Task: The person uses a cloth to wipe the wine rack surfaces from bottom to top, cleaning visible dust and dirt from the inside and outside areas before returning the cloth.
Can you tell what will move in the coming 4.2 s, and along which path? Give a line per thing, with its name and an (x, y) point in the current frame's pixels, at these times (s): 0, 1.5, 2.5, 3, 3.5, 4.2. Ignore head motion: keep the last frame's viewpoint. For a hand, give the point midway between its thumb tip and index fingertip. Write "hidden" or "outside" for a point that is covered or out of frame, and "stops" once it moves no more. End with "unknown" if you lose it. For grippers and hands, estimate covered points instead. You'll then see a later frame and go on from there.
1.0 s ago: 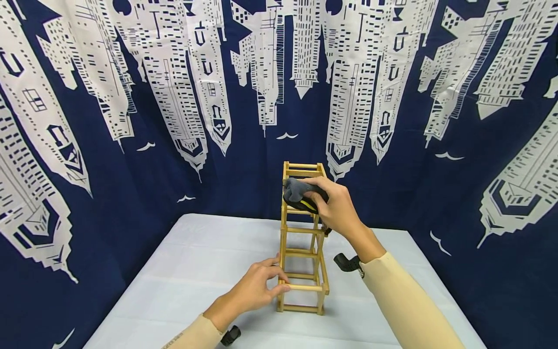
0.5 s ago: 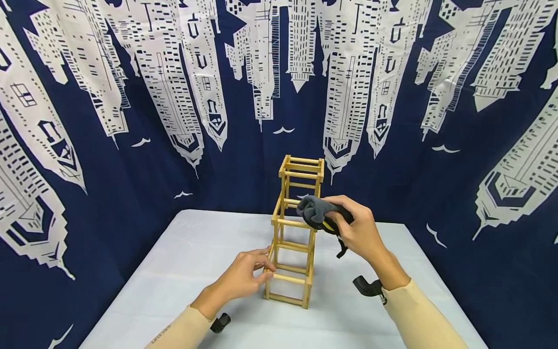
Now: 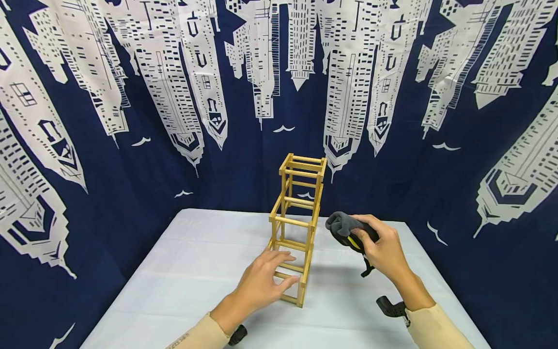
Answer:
stepped wooden wine rack: (296, 231) (305, 224) (324, 229) stops
grey and yellow cloth: (349, 231) (355, 251) (348, 257) (309, 277) (274, 288) (272, 293)
left hand: (301, 268) (282, 267) (273, 254) stops
right hand: (356, 225) (363, 246) (355, 252) (315, 273) (275, 287) (274, 294)

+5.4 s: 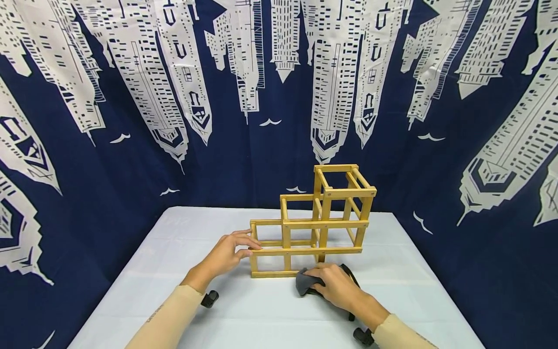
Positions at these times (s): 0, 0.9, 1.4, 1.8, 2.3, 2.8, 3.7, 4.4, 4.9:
grey and yellow cloth: (310, 282) (259, 275) (255, 278) (255, 278) (260, 273) (288, 266) (288, 274) (290, 266) (314, 264)
right hand: (313, 281) (265, 274) (262, 275) (262, 274) (267, 272) (297, 268) (296, 274) (301, 268) (324, 266)

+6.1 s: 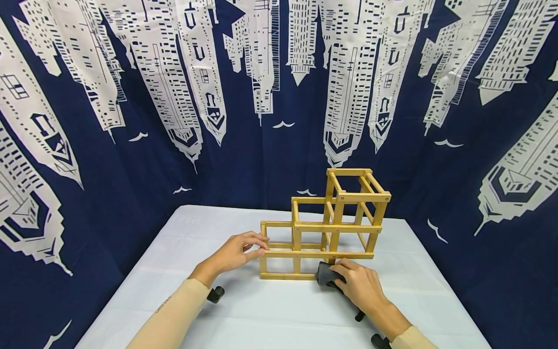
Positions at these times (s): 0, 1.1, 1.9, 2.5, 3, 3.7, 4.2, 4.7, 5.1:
grey and yellow cloth: (329, 275) (314, 261) (268, 261) (316, 261) (371, 262) (352, 261) (300, 242) (297, 255) (298, 243)
right hand: (338, 276) (323, 265) (276, 264) (325, 263) (380, 261) (362, 263) (305, 244) (303, 257) (306, 244)

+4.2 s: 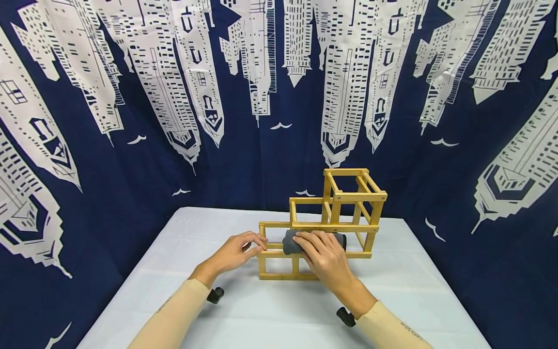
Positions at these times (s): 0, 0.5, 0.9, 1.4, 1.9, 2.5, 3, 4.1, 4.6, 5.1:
grey and yellow cloth: (297, 242) (295, 255) (295, 243) (316, 245) (332, 251) (336, 244) (343, 247) (370, 246) (337, 247) (296, 233)
right hand: (303, 243) (301, 257) (304, 243) (324, 245) (340, 250) (340, 245) (353, 245) (378, 244) (346, 246) (306, 234)

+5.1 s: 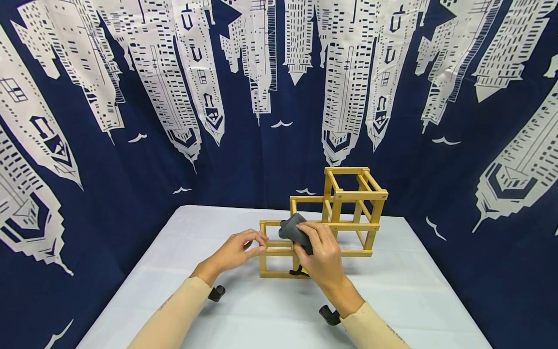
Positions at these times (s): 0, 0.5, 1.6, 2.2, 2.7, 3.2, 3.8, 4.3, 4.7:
grey and yellow cloth: (296, 232) (300, 231) (380, 233) (322, 231) (303, 230) (341, 214) (338, 227) (340, 216) (374, 223)
right hand: (306, 233) (308, 232) (390, 231) (330, 229) (313, 229) (351, 215) (347, 226) (350, 215) (386, 220)

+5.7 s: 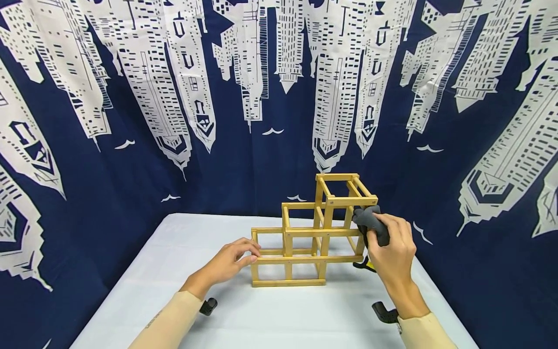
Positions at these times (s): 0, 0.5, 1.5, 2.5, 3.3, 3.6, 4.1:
grey and yellow cloth: (371, 223) (373, 223) (342, 205) (350, 194) (327, 219) (342, 241) (366, 248)
left hand: (265, 259) (265, 259) (265, 258) (265, 259) (266, 258) (278, 240) (298, 232)
right hand: (380, 222) (385, 221) (353, 202) (358, 193) (341, 218) (352, 237) (376, 244)

